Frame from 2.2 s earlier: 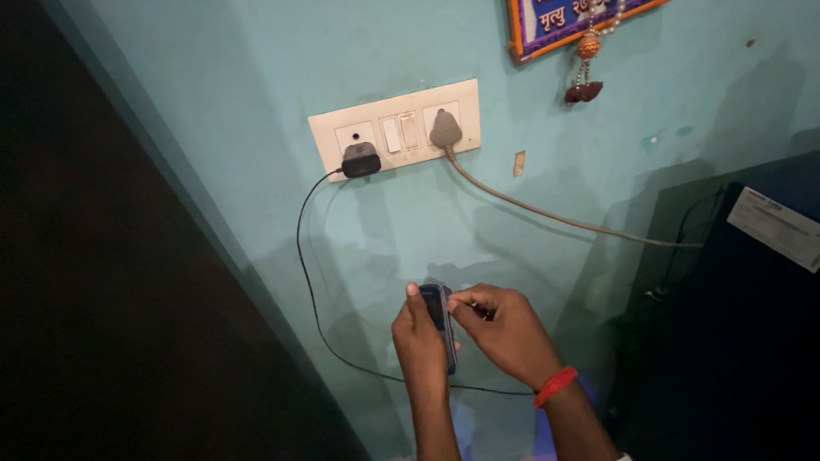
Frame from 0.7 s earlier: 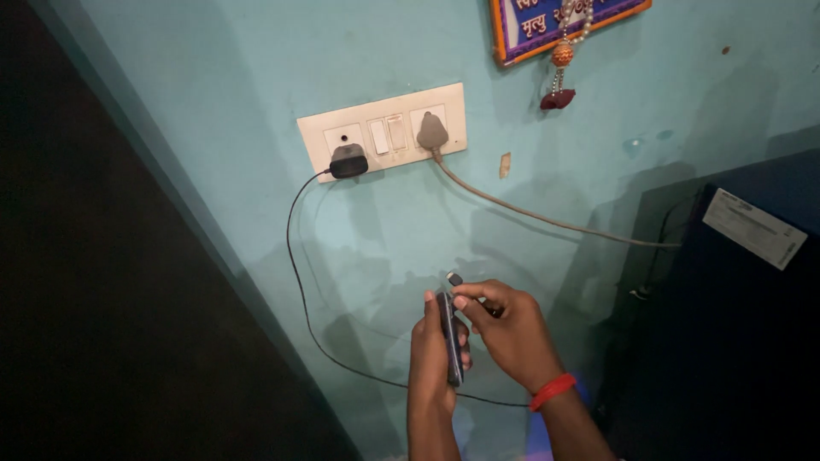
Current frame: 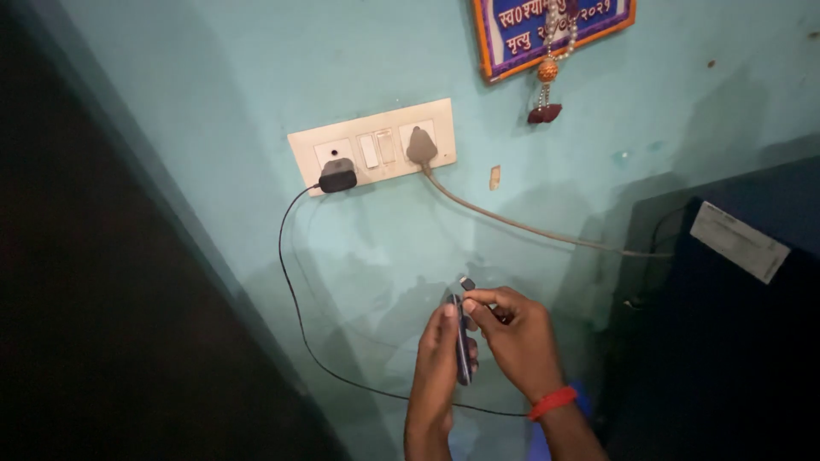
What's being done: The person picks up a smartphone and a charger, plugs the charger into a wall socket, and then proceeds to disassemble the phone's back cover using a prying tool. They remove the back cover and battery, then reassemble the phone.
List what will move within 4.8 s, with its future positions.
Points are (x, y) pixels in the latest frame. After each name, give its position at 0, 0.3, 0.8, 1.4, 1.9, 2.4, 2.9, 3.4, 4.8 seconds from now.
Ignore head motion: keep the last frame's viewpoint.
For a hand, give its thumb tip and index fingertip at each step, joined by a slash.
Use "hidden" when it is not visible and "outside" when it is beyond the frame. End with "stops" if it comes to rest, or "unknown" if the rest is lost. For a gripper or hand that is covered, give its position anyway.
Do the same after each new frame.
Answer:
dark blue mobile phone: (461, 339) (475, 331) (509, 311) (451, 287) (482, 242) (493, 252) (471, 257) (392, 280) (484, 257)
black charger cable: (320, 365) (333, 371) (362, 345) (297, 335) (252, 277) (252, 257) (293, 327) (264, 340) (320, 281)
left hand: (449, 307)/(472, 308) (465, 302)/(475, 290) (501, 286)/(508, 273) (436, 258)/(448, 258) (469, 221)/(468, 213) (481, 230)/(488, 224) (465, 240)/(461, 225) (384, 266)/(386, 256) (465, 231)/(484, 236)
right hand: (469, 304)/(464, 297) (483, 307)/(478, 298) (519, 277)/(513, 268) (485, 284)/(476, 276) (498, 250)/(491, 231) (565, 243)/(560, 223) (516, 247)/(510, 235) (427, 251)/(422, 240) (508, 275)/(503, 257)

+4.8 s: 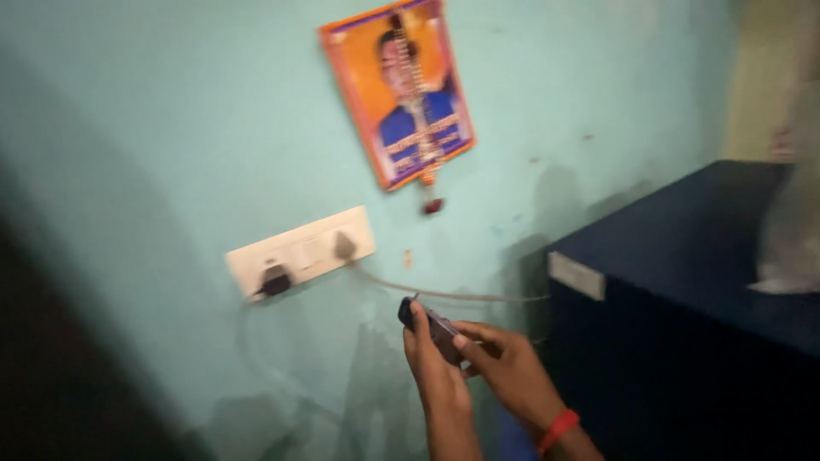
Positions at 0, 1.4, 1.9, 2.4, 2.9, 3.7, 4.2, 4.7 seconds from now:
dark blue mobile phone: (434, 332) (623, 238) (616, 250) (599, 252) (587, 254) (573, 263) (597, 285) (598, 274)
left hand: (412, 313)/(428, 315) (623, 218)/(607, 209) (616, 232)/(584, 222) (607, 239)/(575, 234) (601, 236)/(567, 235) (581, 234)/(559, 246) (575, 259)/(537, 252) (577, 236)/(542, 225)
right hand: (459, 340)/(450, 326) (648, 265)/(641, 252) (682, 280)/(640, 255) (673, 263)/(657, 253) (713, 256)/(692, 240) (684, 262)/(676, 259) (646, 294)/(616, 276) (641, 307)/(609, 279)

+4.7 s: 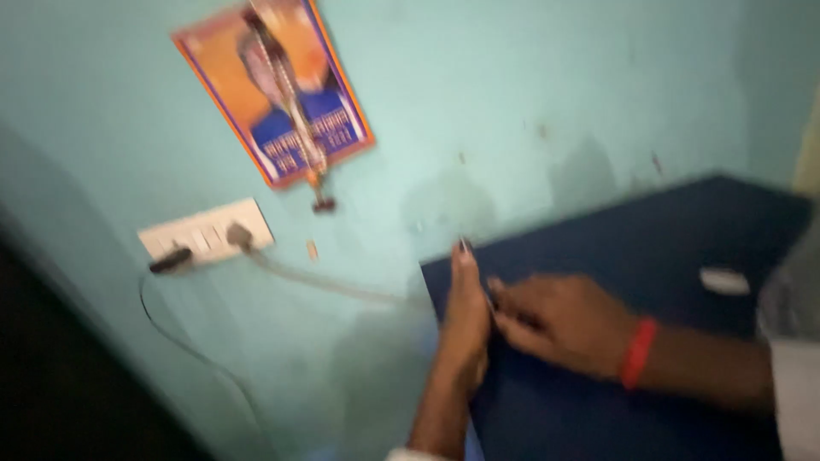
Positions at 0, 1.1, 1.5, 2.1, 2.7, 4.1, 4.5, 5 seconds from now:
dark blue mobile phone: (483, 286) (493, 291) (491, 288) (490, 287) (484, 287) (489, 283) (498, 283) (505, 273)
left hand: (463, 244)/(455, 228) (473, 262)/(466, 256) (471, 262)/(462, 255) (477, 263)/(481, 261) (460, 263)/(493, 274) (470, 259)/(500, 272) (484, 260)/(503, 284) (498, 269)/(489, 234)
right hand: (502, 328)/(489, 293) (508, 332)/(486, 273) (502, 334)/(487, 275) (510, 323)/(487, 276) (509, 313)/(485, 276) (506, 324)/(490, 263) (518, 305)/(492, 274) (515, 295)/(508, 269)

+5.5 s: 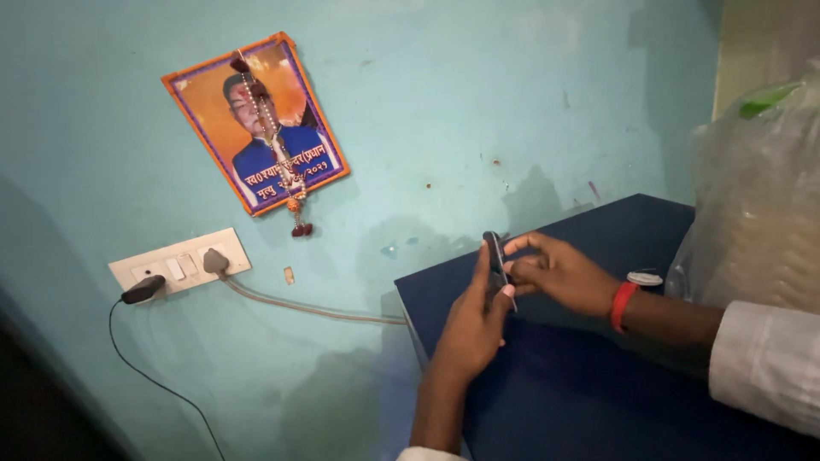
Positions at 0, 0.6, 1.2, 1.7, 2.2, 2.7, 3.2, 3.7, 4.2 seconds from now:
dark blue mobile phone: (500, 270) (501, 266) (499, 274) (504, 273) (483, 277) stops
left hand: (505, 296)/(480, 247) (500, 294)/(489, 245) (502, 288)/(486, 243) (510, 296)/(492, 247) (477, 269)/(453, 263) (487, 270)/(456, 263) (489, 272)/(498, 271) stops
right hand: (511, 266)/(500, 255) (528, 240)/(508, 237) (521, 258)/(508, 245) (516, 270)/(502, 260) (510, 302)/(494, 276) (508, 307)/(492, 286) (508, 312)/(481, 281) (496, 310)/(482, 276) (497, 310)/(481, 280)

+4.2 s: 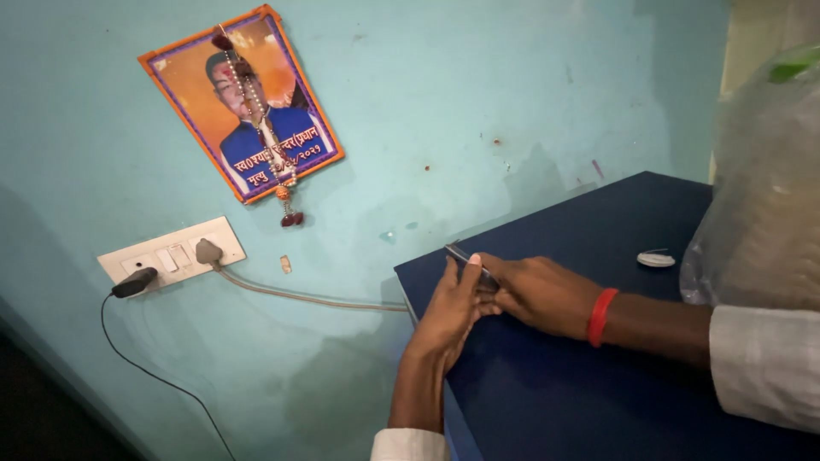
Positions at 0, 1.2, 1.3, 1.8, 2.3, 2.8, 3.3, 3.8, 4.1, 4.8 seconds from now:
left hand: (478, 256)/(489, 260) (471, 266)/(451, 246) (470, 264)/(448, 242) (480, 274)/(456, 236) (484, 281)/(460, 240) (483, 281)/(458, 236) (487, 289)/(473, 243) (485, 281)/(474, 234) (488, 285)/(474, 236) (479, 283)/(463, 256)
right hand: (490, 296)/(473, 264) (500, 288)/(471, 251) (494, 287)/(472, 252) (488, 293)/(465, 239) (492, 291)/(469, 228) (489, 268)/(472, 233) (493, 254)/(478, 223) (489, 253)/(477, 221) (493, 255)/(479, 223) (475, 273)/(471, 253)

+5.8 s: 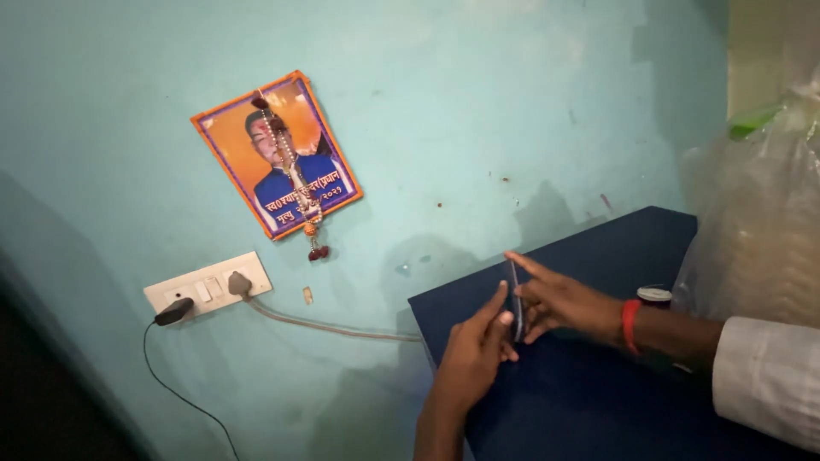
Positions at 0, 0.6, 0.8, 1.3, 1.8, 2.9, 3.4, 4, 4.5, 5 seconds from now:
left hand: (508, 315)/(505, 286) (523, 337)/(511, 283) (523, 337)/(509, 284) (527, 341)/(503, 281) (522, 339)/(507, 285) (524, 338)/(509, 322) (525, 338)/(507, 327) (522, 335)/(514, 307) (521, 338)/(514, 314) (517, 331)/(509, 337)
right hand: (517, 286)/(510, 252) (519, 278)/(512, 254) (518, 277)/(511, 255) (516, 281)/(513, 253) (515, 292)/(516, 249) (516, 295)/(517, 255) (514, 307)/(525, 258) (521, 308)/(519, 258) (528, 308)/(520, 258) (518, 306)/(515, 252)

